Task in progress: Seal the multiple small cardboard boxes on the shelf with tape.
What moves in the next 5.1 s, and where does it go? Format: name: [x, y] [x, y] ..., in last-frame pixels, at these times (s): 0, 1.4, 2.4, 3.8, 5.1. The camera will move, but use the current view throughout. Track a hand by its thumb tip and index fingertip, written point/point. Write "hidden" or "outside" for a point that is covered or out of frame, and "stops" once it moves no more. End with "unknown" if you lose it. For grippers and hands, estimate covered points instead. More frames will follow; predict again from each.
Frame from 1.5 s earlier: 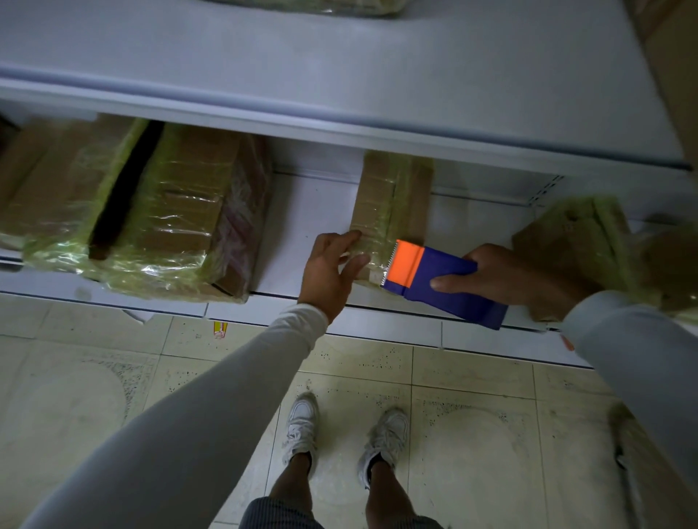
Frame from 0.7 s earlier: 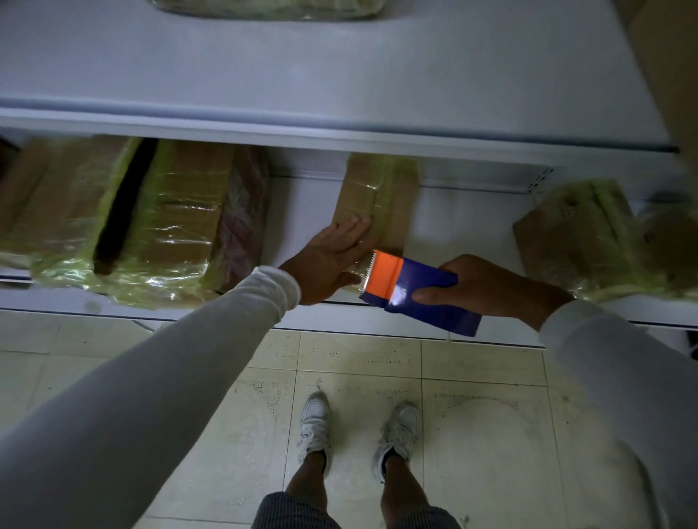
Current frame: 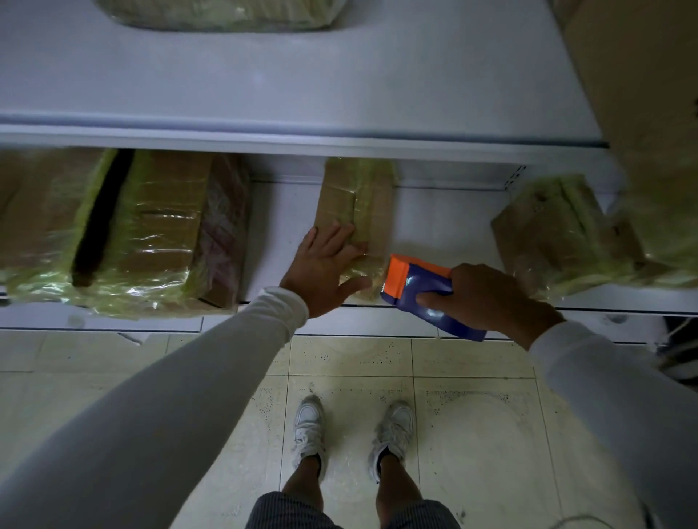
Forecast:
blue and orange tape dispenser: [431, 297] [466, 308] [399, 337] [446, 295] [426, 292]
small narrow cardboard box with yellow tape: [356, 224] [354, 230] [366, 231] [368, 234] [340, 226]
left hand: [366, 281]/[361, 245] [367, 290]/[382, 251] [348, 306]/[365, 307] [346, 290]/[347, 260] [359, 283]/[363, 244]
right hand: [419, 291]/[443, 294] [459, 309]/[478, 325] [408, 351]/[411, 332] [432, 295]/[459, 301] [415, 285]/[446, 296]

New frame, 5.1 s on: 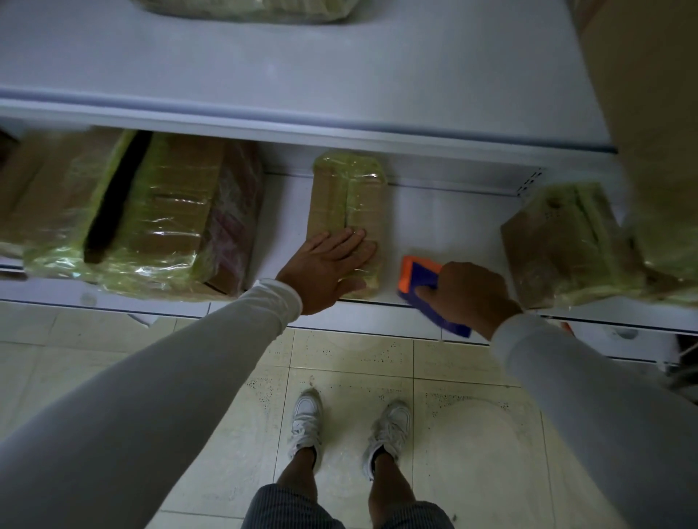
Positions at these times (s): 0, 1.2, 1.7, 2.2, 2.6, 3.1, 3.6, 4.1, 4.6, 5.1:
blue and orange tape dispenser: [430, 292] [369, 271] [199, 292] [200, 273] [121, 269] [92, 304] [102, 268] outside outside [15, 182]
small narrow cardboard box with yellow tape: [348, 221] [328, 219] stops
medium cardboard box with yellow-taped flaps: [150, 213] [150, 213] [150, 213] [141, 214] [143, 223] [130, 226] stops
left hand: [362, 280]/[370, 241] [270, 273]/[254, 225] [90, 270]/[72, 221] [114, 259]/[107, 225] [63, 256]/[79, 220] [66, 252]/[78, 195] [75, 287]/[92, 201] outside/[28, 191] outside outside
right hand: [419, 285]/[449, 298] [357, 265]/[397, 286] [181, 283]/[220, 309] [189, 266]/[227, 293] [97, 267]/[149, 291] [82, 294]/[102, 323] [75, 258]/[130, 286] outside/[10, 237] outside outside/[56, 173]

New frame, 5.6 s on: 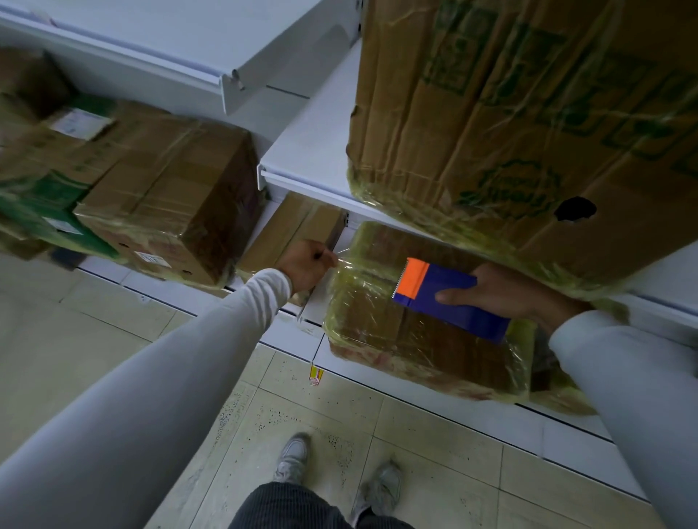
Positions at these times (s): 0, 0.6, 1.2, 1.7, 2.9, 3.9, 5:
blue and orange tape dispenser: [449, 299] [442, 299] [422, 304] [408, 301] [591, 375] [572, 393] [480, 419]
medium cardboard box with yellow-taped flaps: [428, 314] [428, 314] [409, 313] [394, 307] [388, 305] [391, 300] [439, 313]
left hand: [330, 257]/[336, 266] [336, 268]/[341, 270] [344, 268]/[333, 273] [339, 272]/[339, 246] [436, 309]/[432, 279] [484, 338]/[466, 283] [407, 338]/[423, 325]
right hand: [439, 293]/[455, 297] [431, 294]/[451, 303] [405, 303]/[439, 317] [397, 299]/[427, 312] [586, 370]/[586, 384] [564, 388]/[590, 411] [475, 417]/[490, 435]

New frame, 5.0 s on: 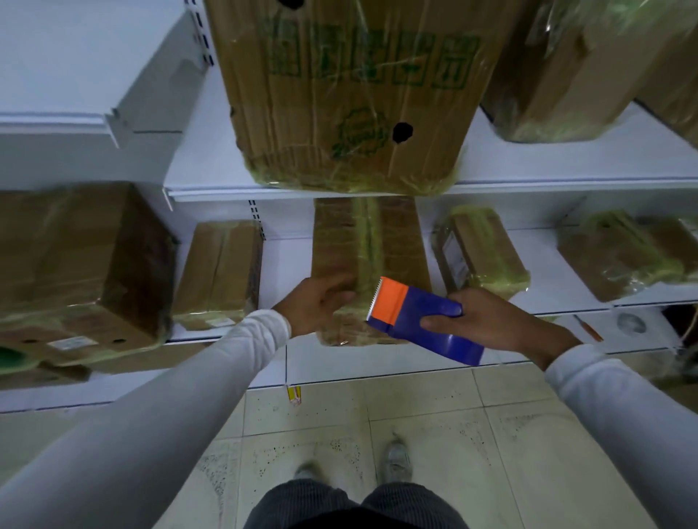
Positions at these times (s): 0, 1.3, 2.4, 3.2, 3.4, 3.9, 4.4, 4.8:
blue and orange tape dispenser: [424, 321] [412, 308] [409, 311] [488, 315] [486, 314] [507, 320] [482, 316] [490, 310]
medium cardboard box with yellow-taped flaps: [368, 267] [368, 267] [375, 260] [383, 262] [382, 260] [381, 258] [373, 259] [376, 266]
left hand: [351, 294]/[359, 280] [304, 304]/[307, 306] [352, 305]/[363, 268] [399, 314]/[385, 266] [419, 311]/[419, 270] [418, 304]/[421, 273] [435, 305]/[415, 261] [366, 325]/[379, 286]
right hand: [420, 320]/[436, 330] [396, 304]/[409, 314] [391, 309]/[410, 313] [478, 312]/[488, 319] [475, 312]/[488, 319] [492, 316]/[512, 324] [472, 309]/[499, 321] [486, 306]/[503, 319]

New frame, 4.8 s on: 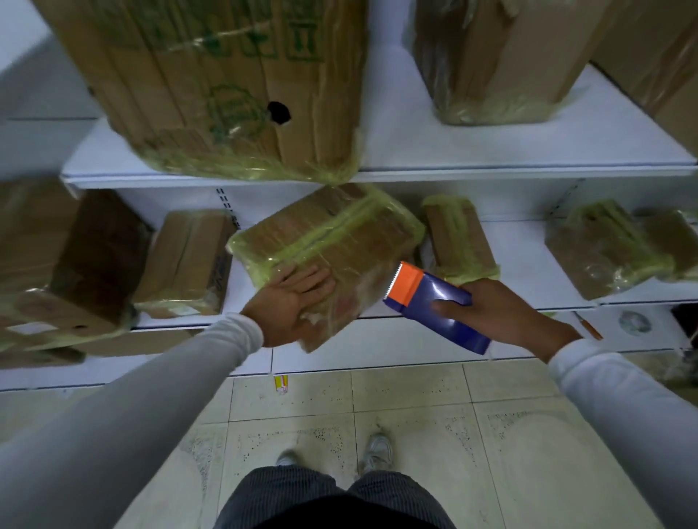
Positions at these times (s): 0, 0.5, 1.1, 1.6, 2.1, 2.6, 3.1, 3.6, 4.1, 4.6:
blue and orange tape dispenser: [436, 307] [428, 307] [421, 309] [337, 309] [283, 324] [332, 299] [326, 294] [324, 298] [340, 299] [400, 295]
medium cardboard box with yellow-taped flaps: [327, 257] [291, 263] [310, 264] [287, 251] [287, 251] [287, 251] [287, 251] [291, 249] [294, 251] [299, 254]
left hand: [314, 318]/[330, 279] [342, 293]/[322, 259] [302, 322]/[313, 282] [266, 302]/[274, 275] [236, 312]/[241, 321] [217, 312]/[227, 320] [226, 301]/[215, 280] [254, 311]/[247, 268] [278, 297]/[282, 259] [326, 300]/[321, 250]
right hand: [430, 302]/[452, 316] [422, 305]/[444, 320] [412, 308]/[439, 321] [329, 309]/[353, 315] [274, 329]/[288, 323] [320, 298]/[349, 299] [309, 293]/[334, 296] [306, 300]/[327, 299] [332, 302]/[358, 298] [387, 295]/[409, 297]

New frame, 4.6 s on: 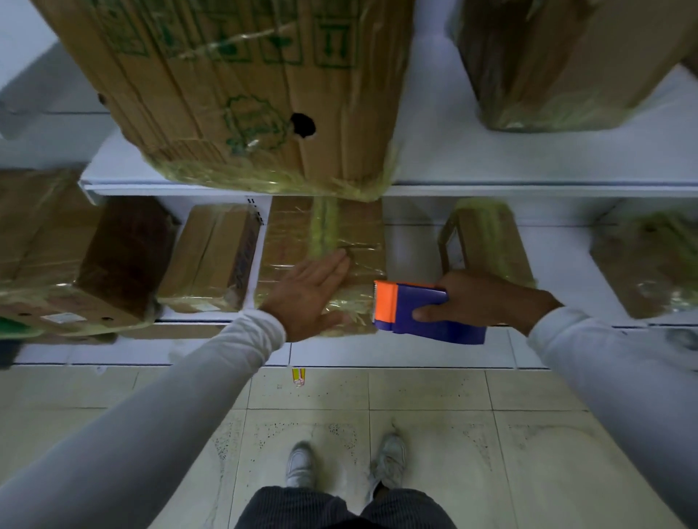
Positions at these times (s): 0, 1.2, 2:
blue and orange tape dispenser: [428, 312] [443, 322] [410, 266]
left hand: [348, 311]/[345, 257] [397, 304]/[365, 255] [353, 304]/[333, 262]
right hand: [413, 312]/[436, 314] [432, 313]/[463, 330] [401, 278]/[396, 253]

